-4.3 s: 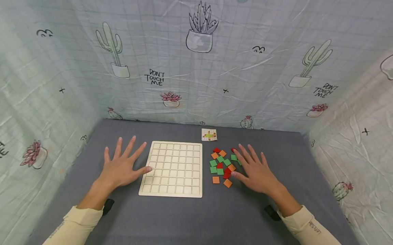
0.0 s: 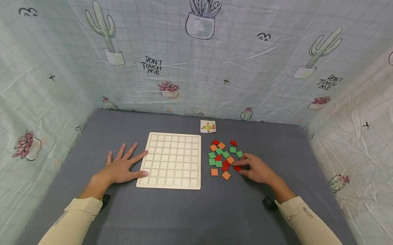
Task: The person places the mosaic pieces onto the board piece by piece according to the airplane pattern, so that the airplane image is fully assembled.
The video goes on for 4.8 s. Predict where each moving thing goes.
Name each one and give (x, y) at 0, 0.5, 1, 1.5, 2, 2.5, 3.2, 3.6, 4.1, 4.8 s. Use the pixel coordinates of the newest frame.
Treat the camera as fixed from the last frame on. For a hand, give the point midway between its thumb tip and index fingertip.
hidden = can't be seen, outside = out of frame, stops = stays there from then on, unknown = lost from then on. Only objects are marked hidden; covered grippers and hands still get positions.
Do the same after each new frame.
red quarter-circle mosaic tile: (237, 168) (237, 168) (236, 168) (236, 167) (235, 167) (234, 165) (228, 161) (224, 159) (219, 157) (211, 155)
right hand: (235, 170) (233, 170) (234, 170) (232, 169) (232, 169) (231, 168) (225, 164) (222, 163) (217, 161) (208, 158)

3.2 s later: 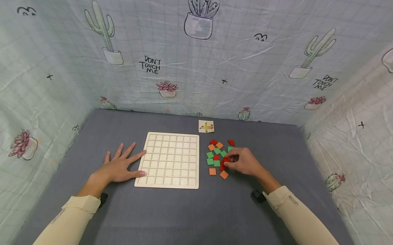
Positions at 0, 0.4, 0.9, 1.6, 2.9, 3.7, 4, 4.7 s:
red quarter-circle mosaic tile: (226, 160) (222, 158) (217, 156) (210, 154) (200, 151) (196, 151) (195, 151) (193, 149)
right hand: (224, 163) (220, 162) (215, 160) (206, 157) (197, 154) (192, 154) (191, 153) (189, 152)

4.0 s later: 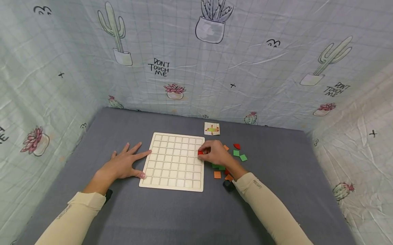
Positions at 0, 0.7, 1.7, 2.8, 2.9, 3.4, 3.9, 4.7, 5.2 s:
right hand: (197, 156) (195, 154) (194, 155) (194, 154) (194, 154) (206, 149) (221, 146) (225, 151) (226, 152)

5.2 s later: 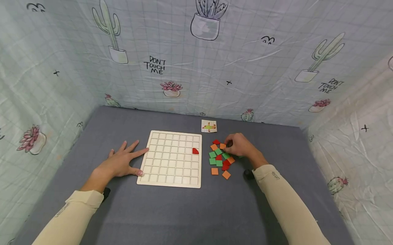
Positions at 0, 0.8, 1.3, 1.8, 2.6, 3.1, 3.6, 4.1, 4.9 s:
orange square mosaic tile: (222, 146) (217, 149) (214, 151) (211, 153) (205, 156) (203, 157) (201, 158) (200, 157) (197, 157)
right hand: (223, 149) (218, 152) (215, 153) (211, 155) (206, 159) (203, 160) (200, 161) (199, 161) (197, 160)

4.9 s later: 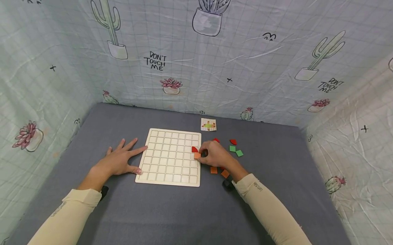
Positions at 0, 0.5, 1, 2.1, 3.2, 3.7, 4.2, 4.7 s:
right hand: (197, 158) (196, 159) (195, 158) (194, 158) (194, 157) (193, 157) (198, 156) (208, 157)

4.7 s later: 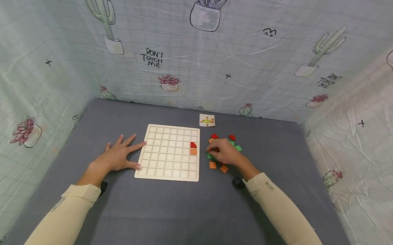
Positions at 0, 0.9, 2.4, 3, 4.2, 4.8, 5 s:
red quarter-circle mosaic tile: hidden (223, 162) (222, 160) (222, 161) (220, 159) (216, 158) (214, 158)
right hand: (207, 154) (222, 161) (219, 164) (219, 164) (216, 162) (212, 162) (210, 162)

